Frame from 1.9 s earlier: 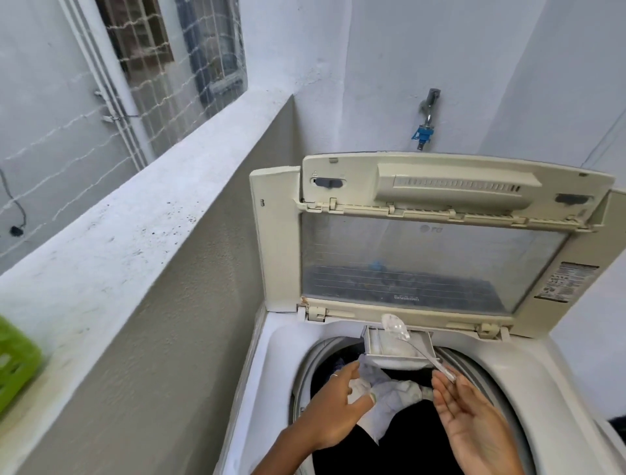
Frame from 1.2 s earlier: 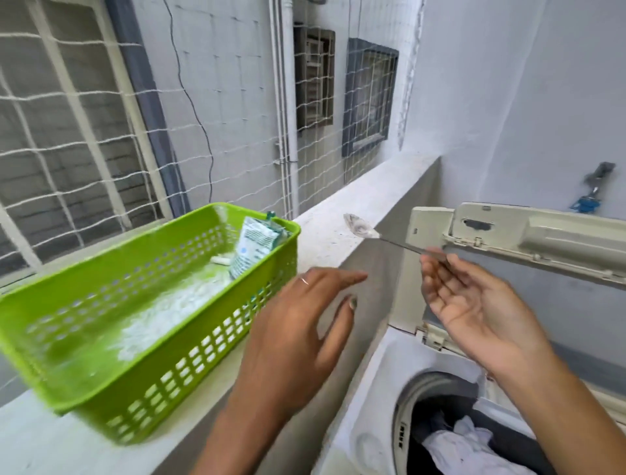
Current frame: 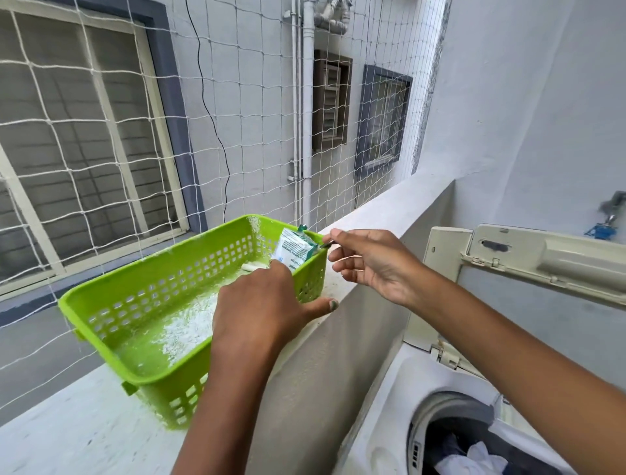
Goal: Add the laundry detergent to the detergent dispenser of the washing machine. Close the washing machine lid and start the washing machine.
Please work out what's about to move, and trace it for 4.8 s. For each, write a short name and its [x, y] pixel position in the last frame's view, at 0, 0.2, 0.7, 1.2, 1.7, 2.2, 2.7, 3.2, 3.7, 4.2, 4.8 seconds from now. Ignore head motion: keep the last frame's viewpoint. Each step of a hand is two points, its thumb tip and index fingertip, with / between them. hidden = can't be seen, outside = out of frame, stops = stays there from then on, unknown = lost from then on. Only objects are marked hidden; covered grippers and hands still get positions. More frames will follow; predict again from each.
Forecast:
white detergent dispenser drawer: [523, 426] [523, 426] [523, 426] [523, 426] [523, 426] [537, 434] [538, 427] [540, 419] [538, 415] [541, 417] [550, 417]
left hand: [338, 298]/[283, 276] [335, 289]/[278, 242] [439, 373]/[446, 362] outside [543, 472]/[508, 436] [548, 460]/[495, 413] [542, 451]/[498, 403] [545, 439]/[500, 395] [530, 431]/[496, 395] [543, 439]/[501, 393] [531, 439]/[544, 434]
right hand: [328, 228]/[320, 241] [338, 234]/[335, 240] [529, 464]/[509, 459] outside outside outside/[578, 458] [566, 470]/[581, 443] [561, 448]/[574, 429] [560, 447]/[573, 431] [556, 442]/[557, 417] [559, 460]/[545, 450]

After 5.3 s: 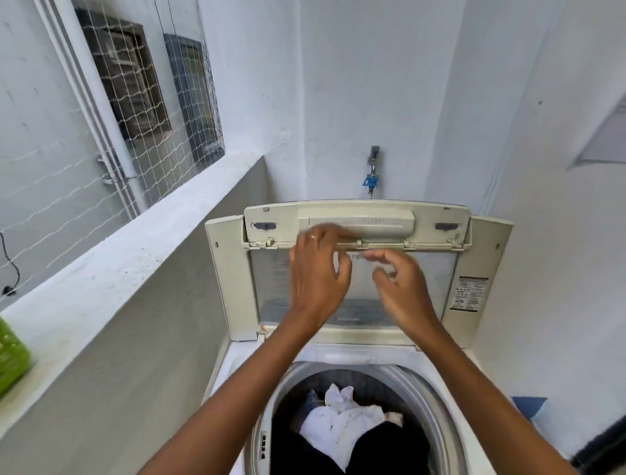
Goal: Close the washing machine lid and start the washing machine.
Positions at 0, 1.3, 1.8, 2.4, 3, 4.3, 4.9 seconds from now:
washing machine lid with glass window: [354, 274] [359, 304] [351, 377] [355, 417] [355, 420] [358, 428] [358, 428]
left hand: [340, 253]/[348, 234] [357, 272]/[319, 275] [368, 459]/[320, 426] outside outside outside outside
right hand: [375, 270]/[358, 255] [346, 292]/[360, 275] [353, 469]/[361, 430] outside outside outside outside

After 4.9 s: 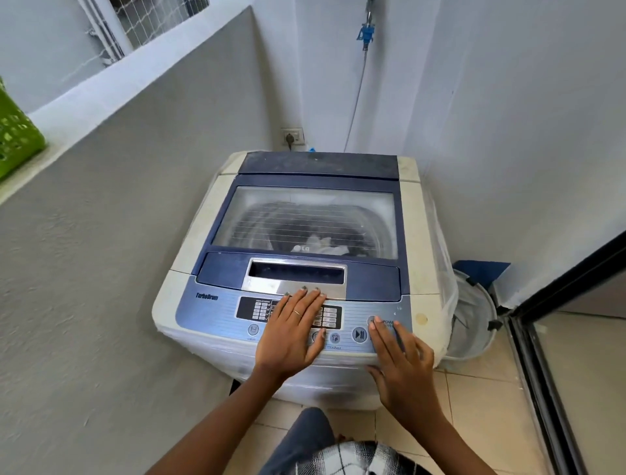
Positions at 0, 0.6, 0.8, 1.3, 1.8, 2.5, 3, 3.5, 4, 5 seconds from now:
left hand: [324, 330]/[321, 300] [322, 329]/[321, 296] [322, 327]/[320, 295] [321, 328]/[320, 294] [279, 304]/[280, 281] [262, 317]/[263, 287] stops
right hand: [372, 367]/[375, 328] [382, 369]/[376, 329] [385, 363]/[377, 332] [383, 372]/[376, 332] [380, 387]/[373, 329] [374, 386]/[371, 326] [375, 385]/[372, 327] [373, 383]/[371, 327] [371, 386]/[370, 328] [352, 377]/[362, 347]

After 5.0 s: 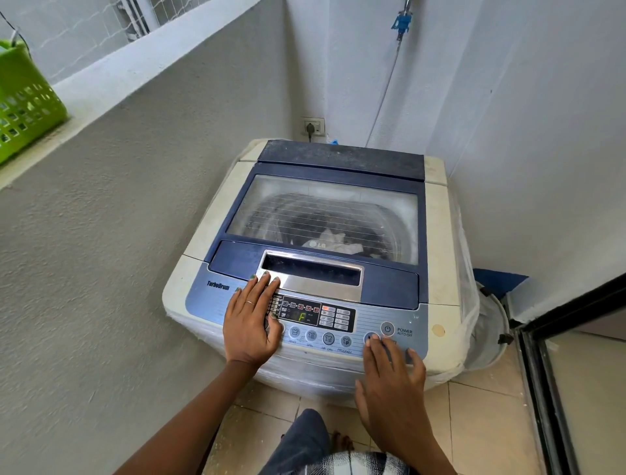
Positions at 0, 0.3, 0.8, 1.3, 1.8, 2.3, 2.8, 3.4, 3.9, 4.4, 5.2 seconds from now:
left hand: [273, 313]/[275, 280] [273, 312]/[275, 280] [273, 313]/[275, 281] [272, 312]/[267, 279] [262, 312]/[256, 279] [260, 316]/[256, 280] [243, 290]/[260, 275] [252, 280]/[277, 275] [257, 285]/[280, 278] stops
right hand: [361, 383]/[373, 353] [358, 390]/[374, 357] [368, 401]/[373, 349] [364, 405]/[368, 348] [367, 393]/[369, 346] [362, 390]/[368, 346] [373, 329]/[358, 328] [370, 289]/[344, 292] [362, 289]/[341, 289] stops

